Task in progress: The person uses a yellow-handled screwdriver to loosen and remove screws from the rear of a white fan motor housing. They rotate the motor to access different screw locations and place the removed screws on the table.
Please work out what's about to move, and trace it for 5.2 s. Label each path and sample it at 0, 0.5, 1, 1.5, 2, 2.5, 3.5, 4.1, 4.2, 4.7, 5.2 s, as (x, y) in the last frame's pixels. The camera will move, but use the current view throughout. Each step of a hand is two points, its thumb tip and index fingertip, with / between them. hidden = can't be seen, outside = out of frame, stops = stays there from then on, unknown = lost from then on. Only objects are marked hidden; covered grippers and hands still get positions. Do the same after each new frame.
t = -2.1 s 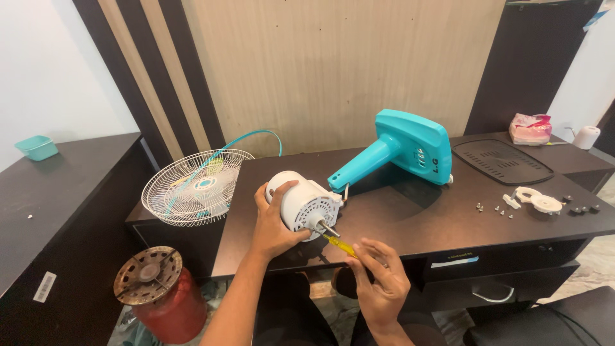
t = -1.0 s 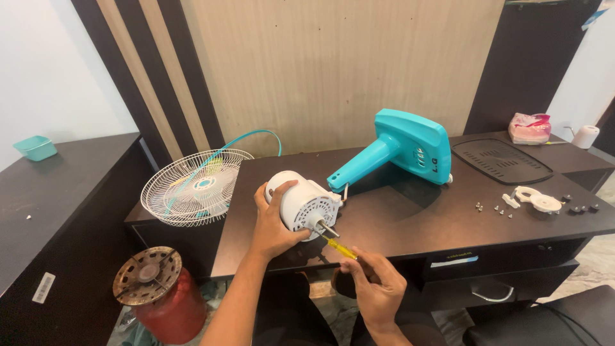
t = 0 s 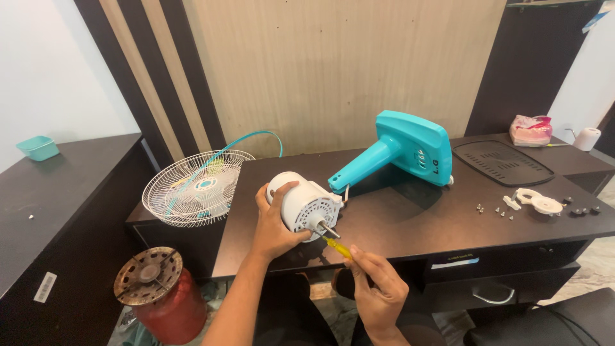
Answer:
right hand: (346, 260)/(352, 246) (349, 259)/(357, 245) (351, 256)/(355, 246) (348, 259)/(354, 251) (348, 259)/(352, 249) (352, 259)/(358, 244) (352, 258)/(354, 247) (351, 259)/(353, 255) (356, 255)/(352, 255) stops

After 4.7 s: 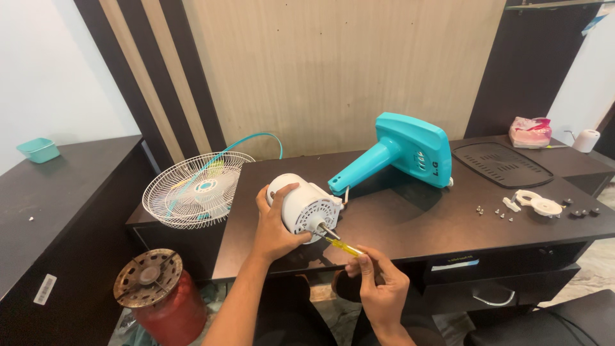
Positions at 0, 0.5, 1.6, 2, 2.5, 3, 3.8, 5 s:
right hand: (359, 253)/(356, 246) (357, 253)/(357, 240) (355, 256)/(360, 244) (348, 259)/(354, 248) (350, 257)/(355, 242) (354, 258)/(358, 242) (349, 259)/(353, 244) (348, 259)/(355, 246)

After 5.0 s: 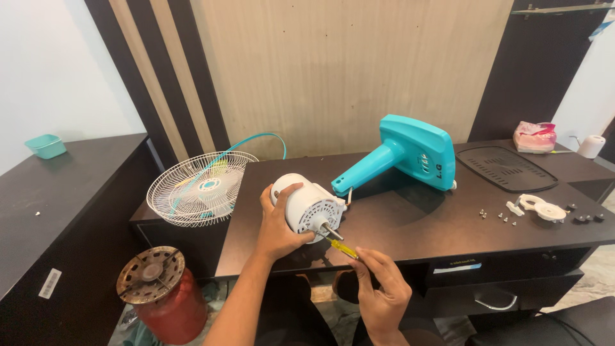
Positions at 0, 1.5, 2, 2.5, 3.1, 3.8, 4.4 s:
yellow-handled screwdriver: (341, 247) (343, 245) (343, 245) (341, 246) (341, 246) (371, 301) (338, 234)
right hand: (352, 261)/(359, 247) (354, 260)/(359, 248) (352, 261)/(356, 252) (352, 261)/(355, 248) (350, 261)/(353, 249) (359, 250)/(352, 246) (318, 234)/(325, 233)

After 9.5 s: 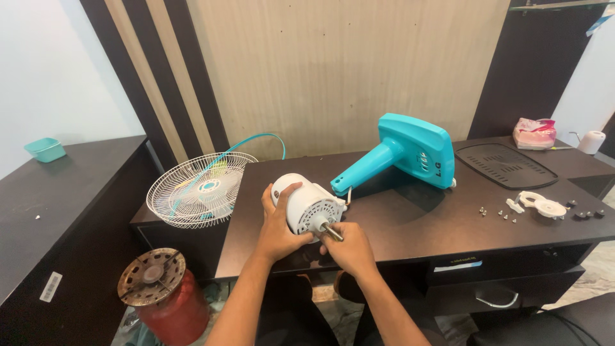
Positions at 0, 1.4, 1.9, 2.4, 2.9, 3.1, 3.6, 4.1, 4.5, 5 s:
right hand: (317, 231)/(320, 242) (318, 234)/(321, 233) (320, 236)/(327, 228) stops

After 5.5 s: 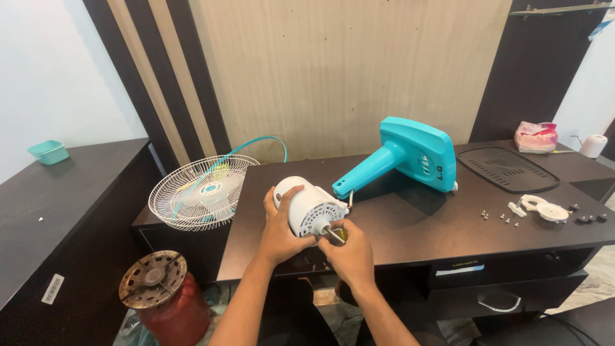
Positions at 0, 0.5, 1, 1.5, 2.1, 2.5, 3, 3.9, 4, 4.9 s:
yellow-handled screwdriver: (341, 235) (340, 234) (341, 234) (384, 240) (514, 219) (511, 218) (495, 236) (340, 246) stops
right hand: (319, 238)/(328, 230) (319, 238)/(327, 233) (321, 242)/(327, 231) (371, 235)/(370, 229) (491, 222)/(500, 218) (486, 224)/(498, 221) (516, 203)/(513, 204) (342, 251)/(346, 242) (341, 251)/(345, 242) (336, 250)/(340, 242)

